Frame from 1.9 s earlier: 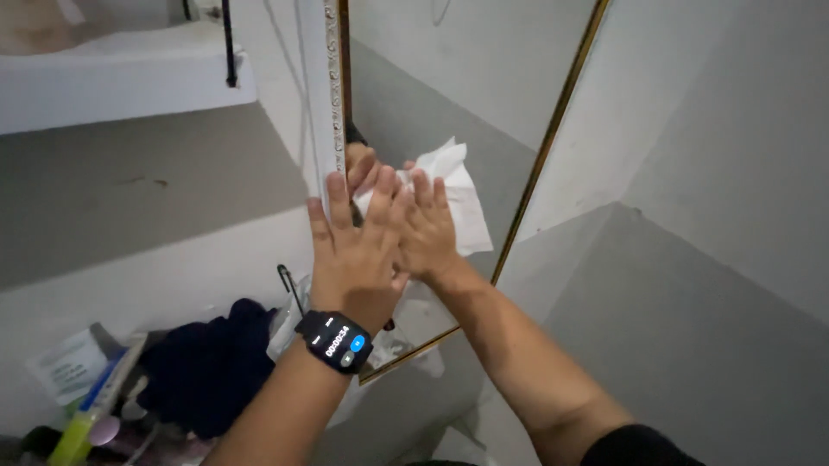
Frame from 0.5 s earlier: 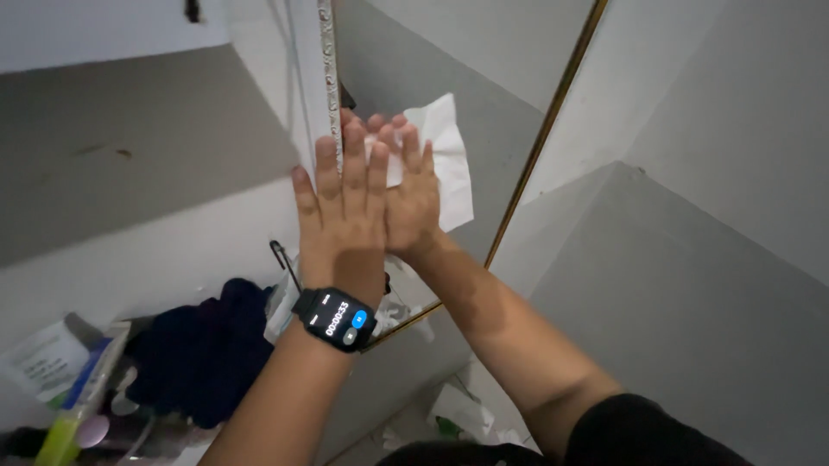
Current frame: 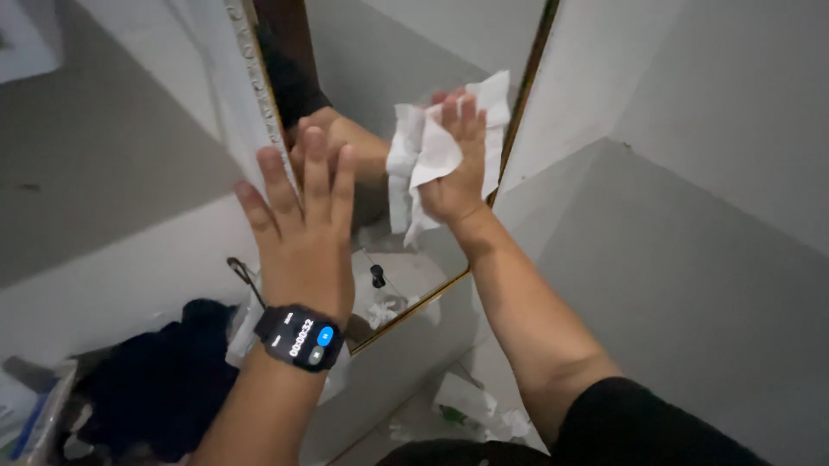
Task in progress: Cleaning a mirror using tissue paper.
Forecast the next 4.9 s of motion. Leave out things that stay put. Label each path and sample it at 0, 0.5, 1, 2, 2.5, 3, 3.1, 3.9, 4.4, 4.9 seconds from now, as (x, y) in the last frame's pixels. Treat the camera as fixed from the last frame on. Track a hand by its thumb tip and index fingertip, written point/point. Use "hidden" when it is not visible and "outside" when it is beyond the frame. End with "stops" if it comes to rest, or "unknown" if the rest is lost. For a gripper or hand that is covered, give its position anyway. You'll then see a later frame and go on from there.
white tissue paper: (447, 149) (488, 129) (401, 154) (463, 161) (443, 169) (415, 216) (417, 205) (437, 186) (396, 228) (431, 197)
left hand: (324, 218)/(341, 147) (356, 232)/(352, 146) (364, 229)/(333, 141) (356, 248)/(378, 186) (360, 234)/(371, 169) (350, 234)/(360, 165) (348, 231)/(360, 166) (354, 289)/(338, 212) (339, 285)/(332, 218) (348, 296)/(340, 226)
right hand: (415, 155)/(437, 101) (460, 127)/(500, 88) (362, 170)/(391, 111) (444, 170)/(465, 125) (409, 176)/(434, 144) (346, 253)/(327, 233) (368, 246)/(349, 234) (426, 204)/(447, 171) (346, 262)/(342, 233) (410, 233)/(406, 203)

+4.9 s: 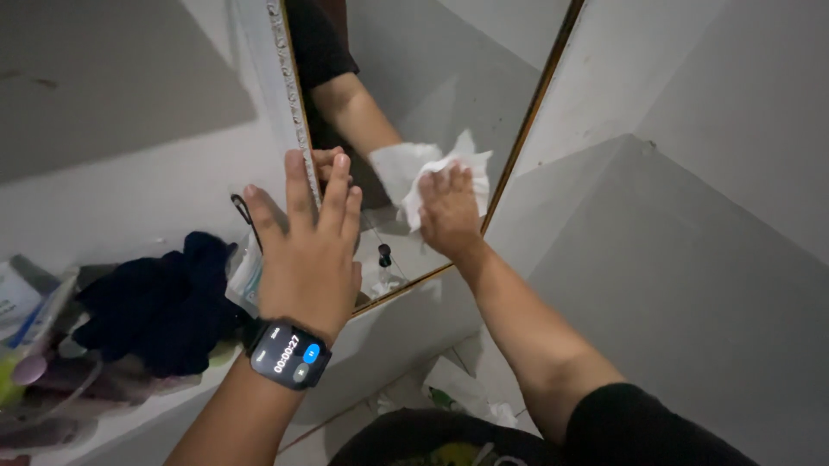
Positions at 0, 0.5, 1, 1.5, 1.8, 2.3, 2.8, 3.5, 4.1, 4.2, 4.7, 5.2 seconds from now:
white tissue paper: (447, 175) (464, 179) (390, 208) (434, 201) (468, 186) (419, 219) (406, 237) (467, 205) (464, 214) (468, 206) (476, 214) (484, 262)
left hand: (350, 258)/(350, 186) (353, 261)/(353, 187) (351, 240)/(354, 190) (346, 246)/(357, 193) (351, 235)/(359, 191) (353, 243)/(353, 200) (352, 246)/(354, 199) (341, 243)/(347, 193) (364, 256)/(364, 209) (375, 276)/(378, 234) (371, 279)/(384, 255) (380, 270)/(393, 264)
right hand: (422, 209)/(420, 178) (461, 180)/(491, 168) (326, 256)/(321, 206) (409, 243)/(402, 223) (451, 208)/(481, 186) (349, 235)/(363, 199) (378, 267)/(361, 258) (481, 222)/(451, 228) (475, 220)/(458, 224) (476, 219)/(460, 221) (475, 228)/(481, 211) (479, 260)/(477, 253)

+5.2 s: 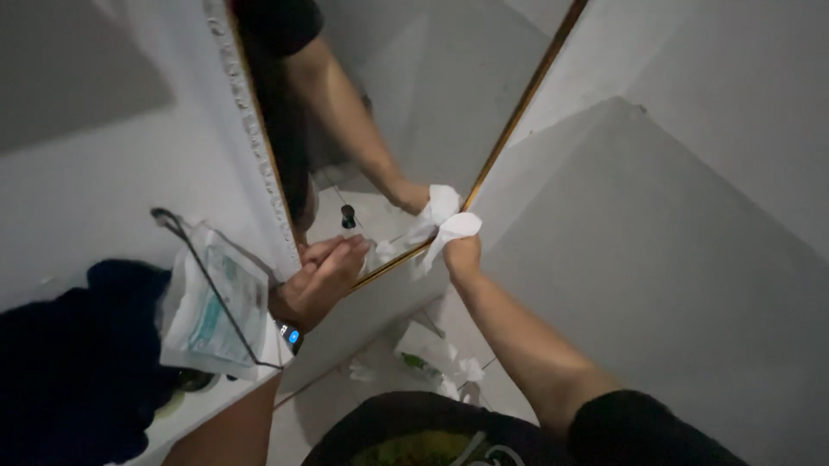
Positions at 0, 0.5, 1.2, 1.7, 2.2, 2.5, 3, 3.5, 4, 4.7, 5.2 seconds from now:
white tissue paper: (453, 229) (463, 201) (432, 242) (483, 216) (414, 261) (449, 230) (447, 234) (445, 238) (412, 259) (352, 247) (419, 215)
left hand: (339, 247)/(354, 241) (324, 257)/(355, 245) (362, 265)/(370, 243) (375, 272)/(392, 253) (380, 276)/(398, 259) (370, 266)/(383, 252) (354, 258)/(374, 243) (363, 240)/(385, 257) (363, 266)/(386, 257) (339, 304)/(344, 269) (336, 267)/(350, 257)
right hand: (448, 227)/(445, 220) (458, 196)/(456, 189) (433, 232)/(423, 228) (482, 206)/(484, 203) (400, 260)/(392, 249) (438, 231)/(442, 222) (349, 296)/(351, 278) (428, 240)/(433, 226) (407, 273)/(412, 263) (357, 257)/(355, 249) (416, 224)/(424, 208)

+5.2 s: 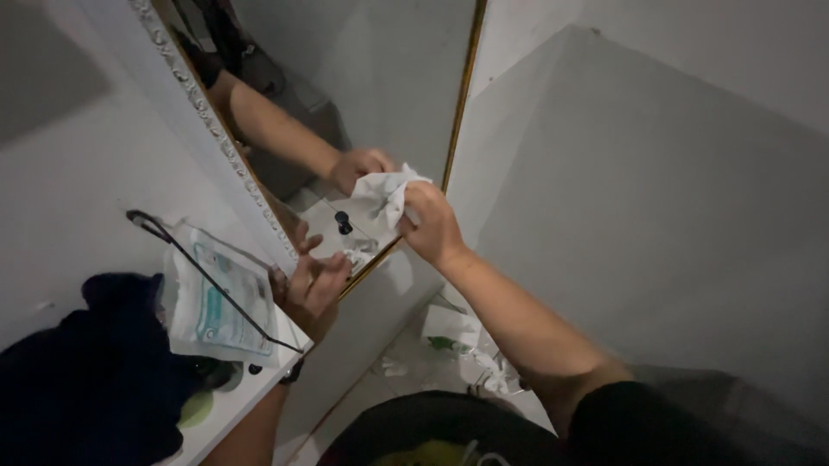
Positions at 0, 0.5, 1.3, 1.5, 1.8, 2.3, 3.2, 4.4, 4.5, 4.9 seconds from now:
white tissue paper: (394, 203) (394, 218) (421, 156) (416, 137) (402, 131) (402, 160) (324, 96) (325, 132) (321, 107) (403, 52)
left hand: (327, 274)/(336, 260) (346, 255)/(349, 235) (351, 224)/(355, 178) (349, 219)/(349, 178) (349, 220)/(349, 185) (347, 223)/(351, 183) (366, 246)/(361, 220) (367, 247)/(363, 219) (366, 246)/(363, 219) (360, 245)/(361, 216)
right hand: (394, 213)/(397, 195) (392, 220)/(392, 183) (383, 178)/(347, 136) (364, 173)/(321, 126) (354, 171)/(311, 126) (361, 176)/(324, 134) (254, 149)/(240, 136) (282, 186)/(257, 140) (267, 165)/(242, 110) (344, 90)/outside

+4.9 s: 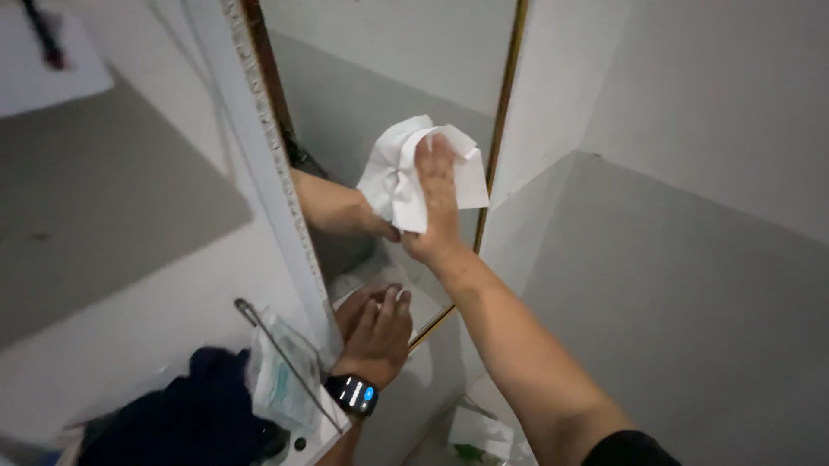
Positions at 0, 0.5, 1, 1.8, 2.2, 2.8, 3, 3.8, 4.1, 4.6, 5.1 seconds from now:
white tissue paper: (438, 175) (478, 174) (469, 238) (459, 294) (451, 313) (429, 314) (418, 326) (382, 364) (373, 326) (359, 284) (323, 240)
left hand: (393, 328)/(396, 301) (397, 330)/(394, 302) (402, 333)/(399, 300) (404, 334)/(402, 305) (404, 334)/(402, 304) (404, 333)/(402, 301) (402, 333)/(399, 307) (371, 391)/(385, 347) (372, 397)/(382, 345) (367, 369)/(383, 333) (422, 390)/(422, 332)
right hand: (392, 201)/(422, 140) (457, 184)/(486, 146) (448, 246)/(471, 218) (442, 300)/(445, 290) (429, 325)/(421, 321) (427, 320)/(428, 313) (408, 344)/(414, 340) (373, 375)/(375, 361) (364, 334)/(363, 325) (351, 282)/(348, 265) (314, 215)/(316, 195)

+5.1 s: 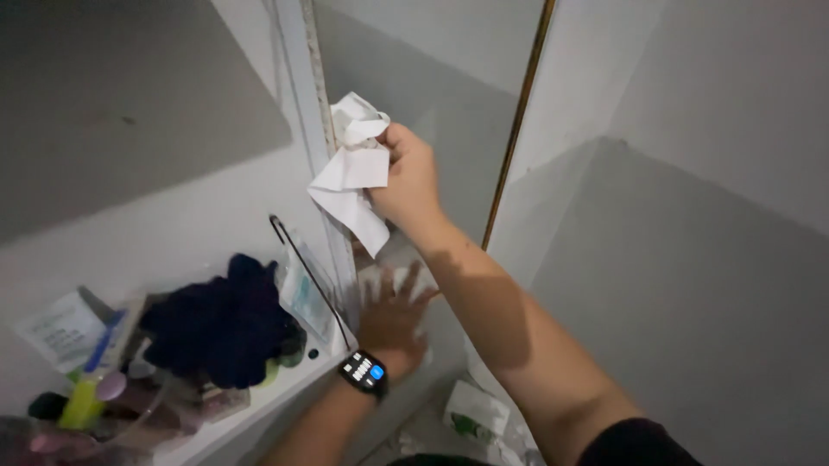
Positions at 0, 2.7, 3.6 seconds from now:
white tissue paper: (354, 179) outside outside
left hand: (425, 337)/(431, 286) (387, 40)/outside (404, 40)/outside
right hand: (349, 155)/(353, 136) outside outside

